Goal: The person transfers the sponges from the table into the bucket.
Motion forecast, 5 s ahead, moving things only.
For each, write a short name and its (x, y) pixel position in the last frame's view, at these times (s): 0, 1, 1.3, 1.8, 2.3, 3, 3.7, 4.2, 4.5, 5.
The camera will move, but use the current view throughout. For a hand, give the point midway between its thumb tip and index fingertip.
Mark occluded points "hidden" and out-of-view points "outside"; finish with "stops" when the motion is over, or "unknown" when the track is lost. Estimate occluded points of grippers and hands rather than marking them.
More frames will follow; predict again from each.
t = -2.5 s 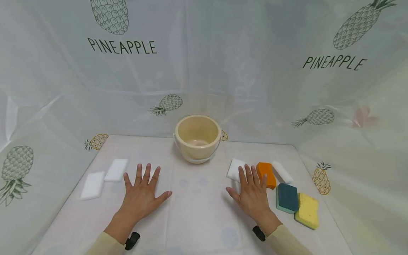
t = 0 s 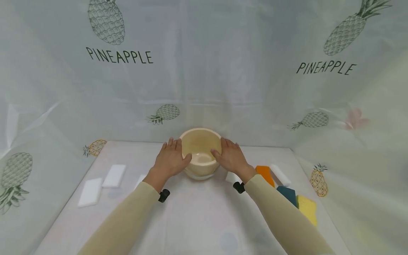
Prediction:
beige plastic bucket: (201, 153) (194, 167) (193, 166) (192, 167) (194, 179) (195, 190) stops
left hand: (185, 147) (175, 161) (172, 161) (174, 154) (174, 167) (176, 178) (176, 179) (171, 175) (170, 176) unknown
right hand: (219, 144) (214, 163) (213, 160) (212, 159) (214, 170) (216, 177) (219, 181) (219, 180) (219, 180) (251, 166)

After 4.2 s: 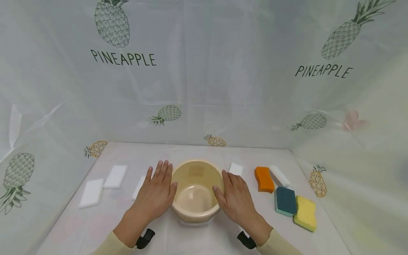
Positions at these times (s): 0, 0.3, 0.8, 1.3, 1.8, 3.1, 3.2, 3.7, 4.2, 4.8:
white rectangular sponge: (235, 171) (235, 171) (235, 171) (234, 172) (242, 172) (237, 164) (236, 164) (231, 154) (199, 170) (196, 177)
right hand: (220, 181) (220, 181) (252, 167) (233, 179) (248, 182) (248, 172) (247, 170) (242, 158) (209, 173) (205, 178)

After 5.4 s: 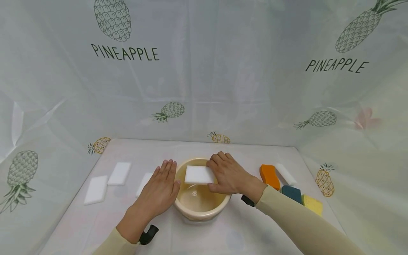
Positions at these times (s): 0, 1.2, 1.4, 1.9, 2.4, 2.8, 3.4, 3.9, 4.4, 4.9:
white rectangular sponge: (200, 175) (198, 195) stops
right hand: (210, 177) (226, 162) (242, 159) (283, 167) (294, 176) (294, 180) (299, 181) stops

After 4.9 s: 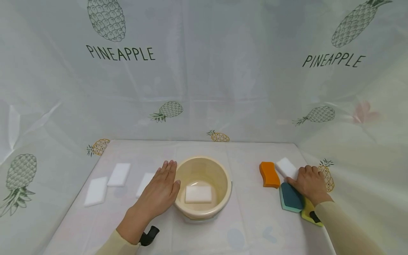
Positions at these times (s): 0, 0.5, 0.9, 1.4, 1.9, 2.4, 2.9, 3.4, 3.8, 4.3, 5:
white rectangular sponge: (288, 168) (287, 165) (282, 162) (267, 158) (249, 154) (225, 153) (205, 167) (201, 176) (200, 176) (198, 188) (198, 188)
right hand: (300, 180) (301, 175) (295, 170) (279, 165) (261, 161) (237, 158) (215, 170) (211, 179) (209, 178) (212, 173) (258, 164)

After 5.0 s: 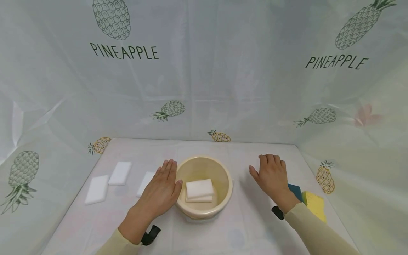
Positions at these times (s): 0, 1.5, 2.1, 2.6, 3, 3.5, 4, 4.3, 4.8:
orange sponge: hidden (266, 169) (257, 160) (248, 157) (243, 153) (231, 150) (211, 164) (205, 169) (201, 174)
right hand: (259, 165) (276, 181) (269, 168) (261, 161) (256, 157) (243, 153) (222, 165) (215, 170) (209, 174)

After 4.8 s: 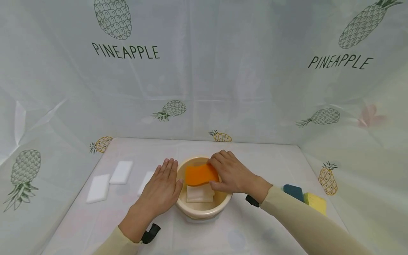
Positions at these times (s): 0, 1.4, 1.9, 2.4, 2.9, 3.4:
orange sponge: (201, 174) (199, 185) stops
right hand: (210, 174) (228, 162) (260, 165) (285, 185) (293, 205) (298, 189)

